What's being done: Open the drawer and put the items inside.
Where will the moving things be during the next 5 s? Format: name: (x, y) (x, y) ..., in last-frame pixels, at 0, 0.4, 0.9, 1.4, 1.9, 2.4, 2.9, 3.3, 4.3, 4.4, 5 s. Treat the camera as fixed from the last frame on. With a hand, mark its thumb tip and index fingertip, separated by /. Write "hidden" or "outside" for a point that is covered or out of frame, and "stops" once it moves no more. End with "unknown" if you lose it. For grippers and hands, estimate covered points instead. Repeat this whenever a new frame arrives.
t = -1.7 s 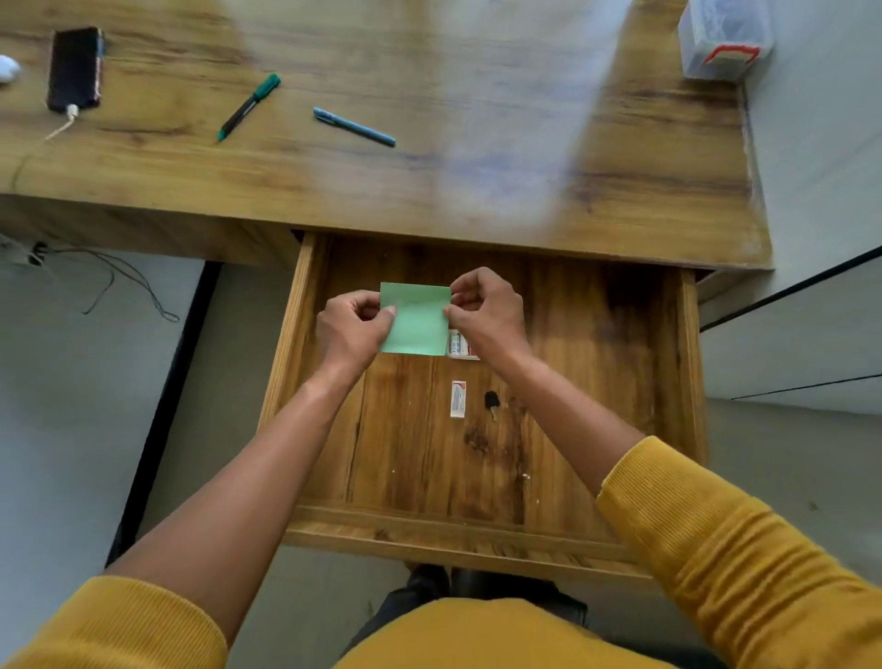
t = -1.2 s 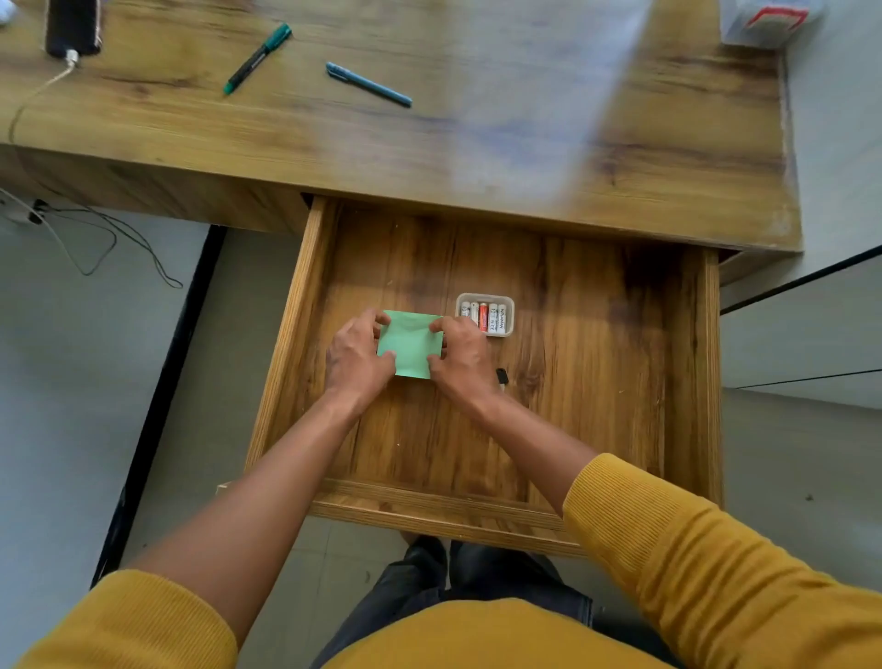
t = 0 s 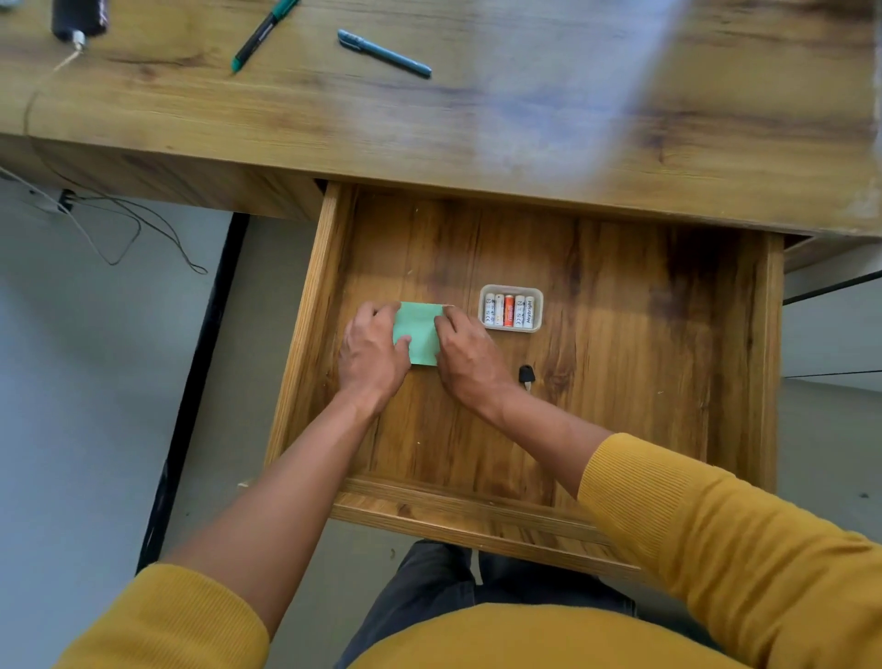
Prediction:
black marker with green cap: (265, 30) (265, 30) (265, 30) (262, 17) (290, 14) (392, 115) (556, 300) (585, 341) (585, 356) (577, 360) (577, 360)
light blue pen: (384, 54) (384, 54) (384, 54) (364, 47) (365, 35) (448, 136) (584, 300) (607, 351) (607, 361) stops
left hand: (404, 333)/(391, 303) (384, 272)/(382, 264) (291, 68)/(297, 76) (257, 22)/(252, 16) (277, 23)/(280, 29) (390, 131)/(387, 131) (559, 308)/(550, 306) (588, 346)/(580, 348) (575, 358)/(572, 362) (566, 360)/(563, 361) (497, 478)/(497, 467)
right hand: (443, 353)/(441, 319) (436, 274)/(433, 269) (370, 57)/(371, 50) (369, 29)/(376, 16) (387, 50)/(374, 47) (437, 116)/(446, 113) (587, 282)/(593, 284) (604, 339)/(611, 342) (609, 346)/(616, 345) (602, 348)/(605, 348) (503, 452)/(503, 447)

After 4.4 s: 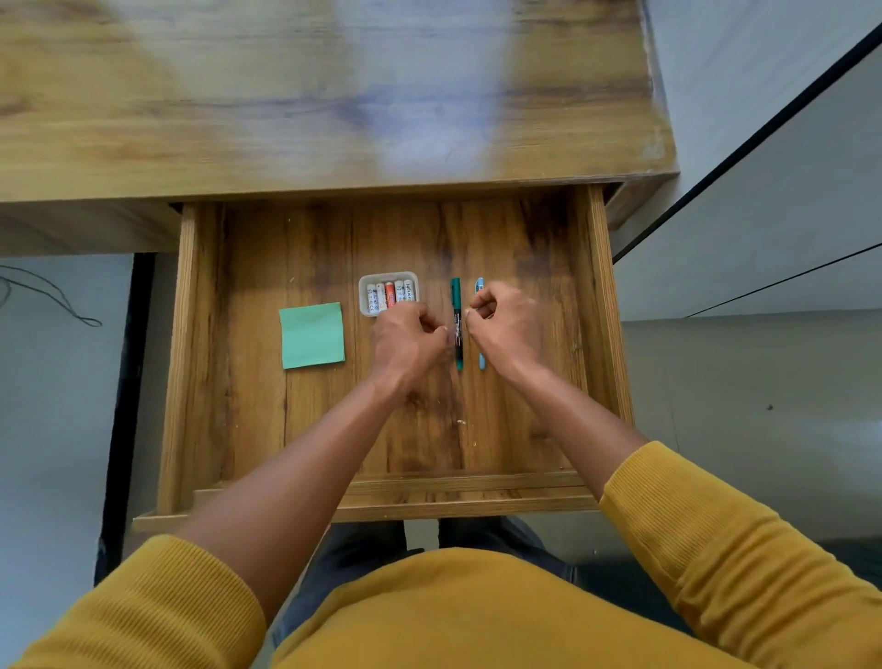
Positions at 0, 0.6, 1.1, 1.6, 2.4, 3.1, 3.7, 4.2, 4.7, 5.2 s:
wooden desk drawer: (397, 359) (397, 359) (397, 359) (403, 353) (403, 316) (403, 275) (395, 256) (397, 242) (393, 238) (392, 229)
left hand: (442, 328)/(440, 330) (390, 447)/(392, 439) (374, 520)/(372, 496) (365, 516)/(370, 493) (365, 445)/(366, 418) (363, 361)/(362, 307) (363, 289)/(358, 235) (363, 255)/(355, 193) (359, 241)/(346, 174) (353, 220)/(346, 166)
right hand: (471, 311)/(473, 310) (392, 423)/(393, 419) (371, 498)/(385, 493) (390, 515)/(400, 490) (392, 441)/(401, 418) (387, 358)/(392, 305) (388, 295)/(386, 241) (391, 259)/(382, 201) (394, 248)/(397, 160) (395, 230)/(394, 158)

